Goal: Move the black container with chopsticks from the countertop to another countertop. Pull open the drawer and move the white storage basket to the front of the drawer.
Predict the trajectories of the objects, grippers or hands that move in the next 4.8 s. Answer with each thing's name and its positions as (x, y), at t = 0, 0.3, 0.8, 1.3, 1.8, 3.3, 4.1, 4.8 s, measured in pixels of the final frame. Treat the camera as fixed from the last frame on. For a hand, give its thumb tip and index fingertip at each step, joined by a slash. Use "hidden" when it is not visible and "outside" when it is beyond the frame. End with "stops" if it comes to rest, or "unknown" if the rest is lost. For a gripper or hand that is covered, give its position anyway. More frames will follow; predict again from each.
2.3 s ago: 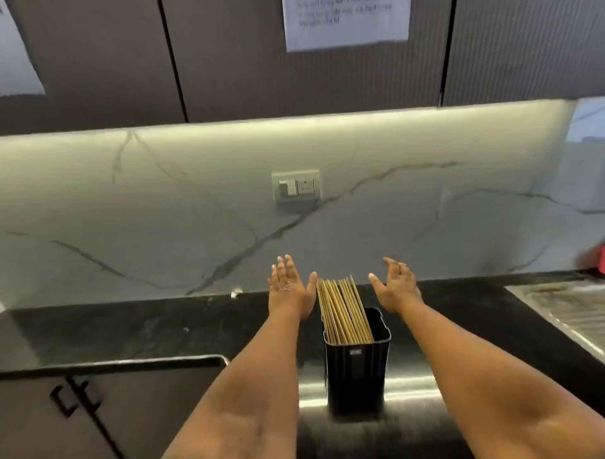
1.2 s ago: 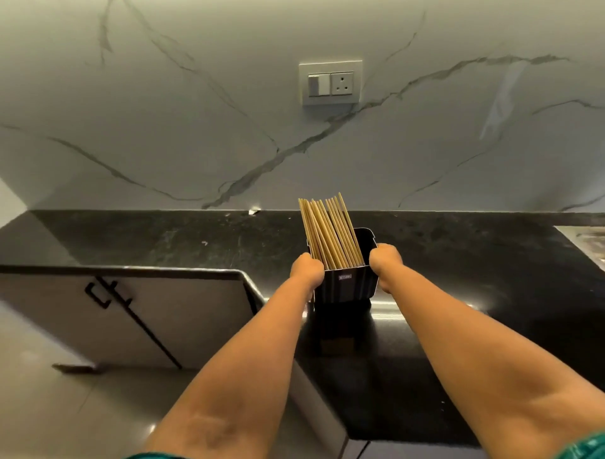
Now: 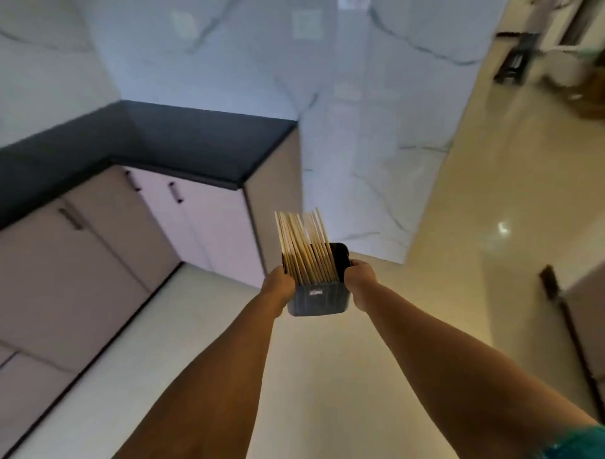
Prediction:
black ribbed container: (317, 288) (153, 284) outside outside outside outside stops
left hand: (280, 272)/(285, 274) (108, 279)/(121, 282) outside outside outside outside outside outside
right hand: (340, 272)/(329, 265) (180, 259)/(176, 255) outside outside outside outside outside outside

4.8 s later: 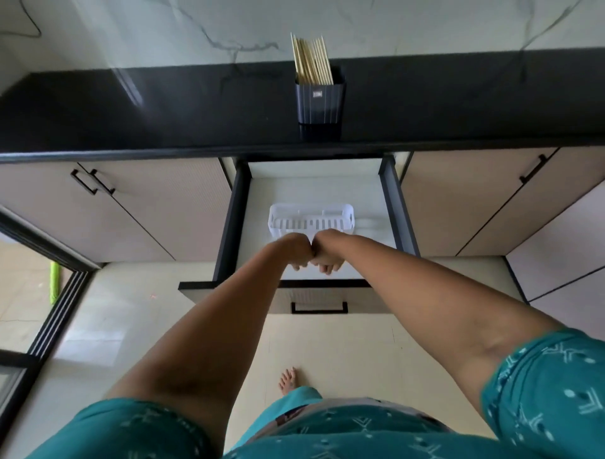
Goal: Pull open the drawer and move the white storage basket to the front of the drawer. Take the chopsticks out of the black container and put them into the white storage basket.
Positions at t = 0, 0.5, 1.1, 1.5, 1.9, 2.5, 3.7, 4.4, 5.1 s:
bunch of wooden chopsticks: hidden hidden hidden hidden hidden hidden (304, 20) (311, 208) (307, 224)
left hand: (304, 252)/(302, 256) (282, 208)/(271, 204) (269, 220)/(269, 216) (280, 208)/(261, 195) (312, 85)/(305, 76) (305, 63)/(306, 54) outside (256, 198)/(260, 200) (269, 220)/(272, 226)
right hand: (310, 254)/(316, 265) (346, 204)/(352, 200) (352, 214)/(357, 209) (350, 206)/(363, 193) (330, 91)/(334, 82) (325, 71)/(333, 73) (307, 26)/(308, 36) (334, 212)/(330, 207) (331, 221)/(323, 221)

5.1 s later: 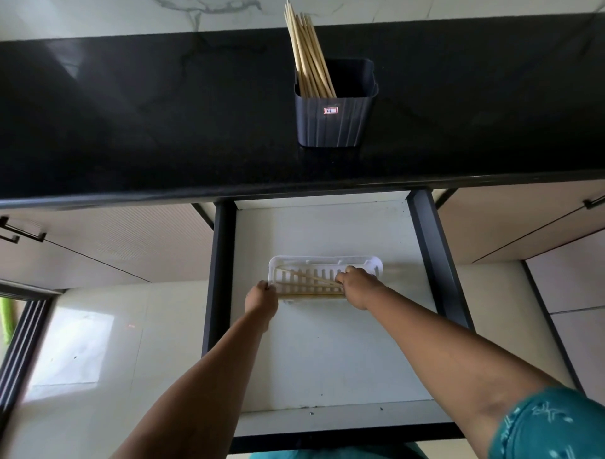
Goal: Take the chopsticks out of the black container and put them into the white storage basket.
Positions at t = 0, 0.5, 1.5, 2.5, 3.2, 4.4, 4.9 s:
bunch of wooden chopsticks: hidden hidden hidden hidden hidden (317, 64) outside
left hand: (268, 287)/(272, 291) (268, 285)/(273, 290) (268, 285)/(273, 289) (317, 108)/(311, 99) (306, 73)/(300, 68) (310, 68)/(304, 61) outside
right hand: (353, 286)/(341, 280) (333, 279)/(333, 285) (351, 283)/(335, 281) (339, 106)/(333, 101) (316, 91)/(319, 90) (323, 94)/(327, 85) (313, 28)/(317, 28)

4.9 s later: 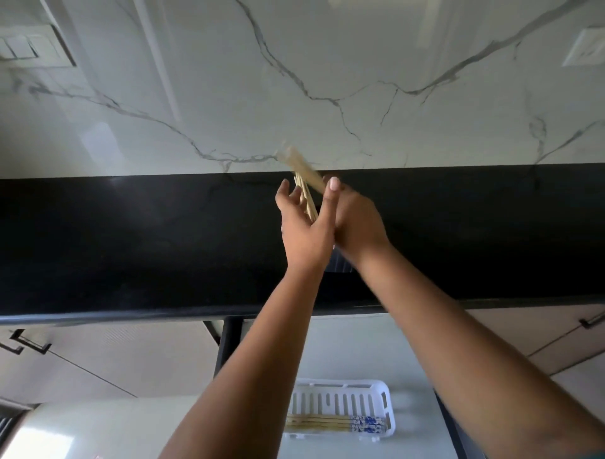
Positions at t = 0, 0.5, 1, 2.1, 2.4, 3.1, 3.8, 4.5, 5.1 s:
bunch of wooden chopsticks: (314, 178) (317, 391) (330, 401) (320, 409) (320, 410) hidden hidden hidden hidden
left hand: (327, 186)/(306, 185) (302, 387)/(309, 384) (264, 388)/(269, 392) (271, 408)/(277, 411) (272, 407)/(278, 410) (301, 317)/(296, 304) (290, 216)/(289, 201) (303, 216)/(297, 203) (333, 218)/(324, 208)
right hand: (319, 205)/(321, 203) (342, 401)/(344, 398) (364, 411)/(355, 396) (353, 406)/(343, 406) (357, 407)/(339, 402) (320, 318)/(319, 309) (317, 221)/(332, 217) (319, 217)/(328, 214) (326, 209)/(322, 213)

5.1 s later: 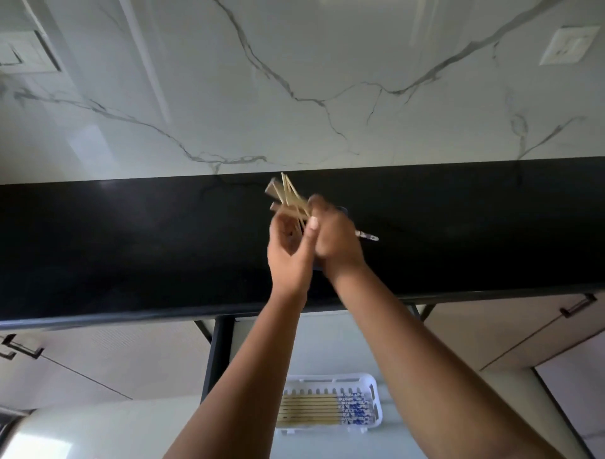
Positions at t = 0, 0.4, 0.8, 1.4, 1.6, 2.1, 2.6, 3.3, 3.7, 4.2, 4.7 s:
bunch of wooden chopsticks: (307, 210) (281, 338) (287, 373) (321, 396) (318, 389) (311, 392) hidden hidden hidden hidden hidden
left hand: (312, 217)/(305, 207) (266, 328)/(271, 324) (295, 366)/(301, 362) (315, 390)/(312, 388) (255, 372)/(258, 371) (262, 403)/(269, 397) (262, 415)/(262, 402) (267, 404)/(260, 390) (267, 401)/(254, 390) (266, 410)/(262, 406) (273, 405)/(255, 404)
right hand: (307, 209)/(304, 212) (305, 354)/(305, 329) (348, 344)/(329, 351) (357, 404)/(345, 390) (356, 395)/(342, 380) (337, 401)/(328, 396) (316, 410)/(325, 397) (373, 385)/(366, 390) (378, 379)/(370, 386) (371, 384)/(371, 400) (376, 387)/(373, 408)

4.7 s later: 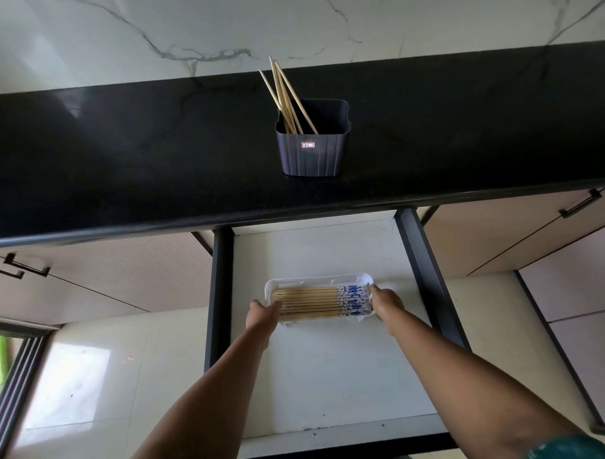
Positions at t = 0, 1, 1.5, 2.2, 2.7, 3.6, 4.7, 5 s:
bunch of wooden chopsticks: hidden hidden hidden (288, 108) (335, 46) (318, 283) (312, 297) (310, 298)
left hand: (278, 302)/(261, 304) (275, 248)/(269, 244) (277, 111)/(253, 97) (272, 126)/(257, 116) (276, 79)/(245, 88) (300, 273)/(310, 271) (271, 290)/(275, 309) (267, 300)/(274, 313)
right hand: (373, 284)/(370, 302) (349, 247)/(356, 242) (298, 116)/(302, 106) (291, 121)/(297, 127) (331, 54)/(324, 57) (373, 271)/(366, 273) (325, 309)/(330, 301) (317, 310)/(329, 304)

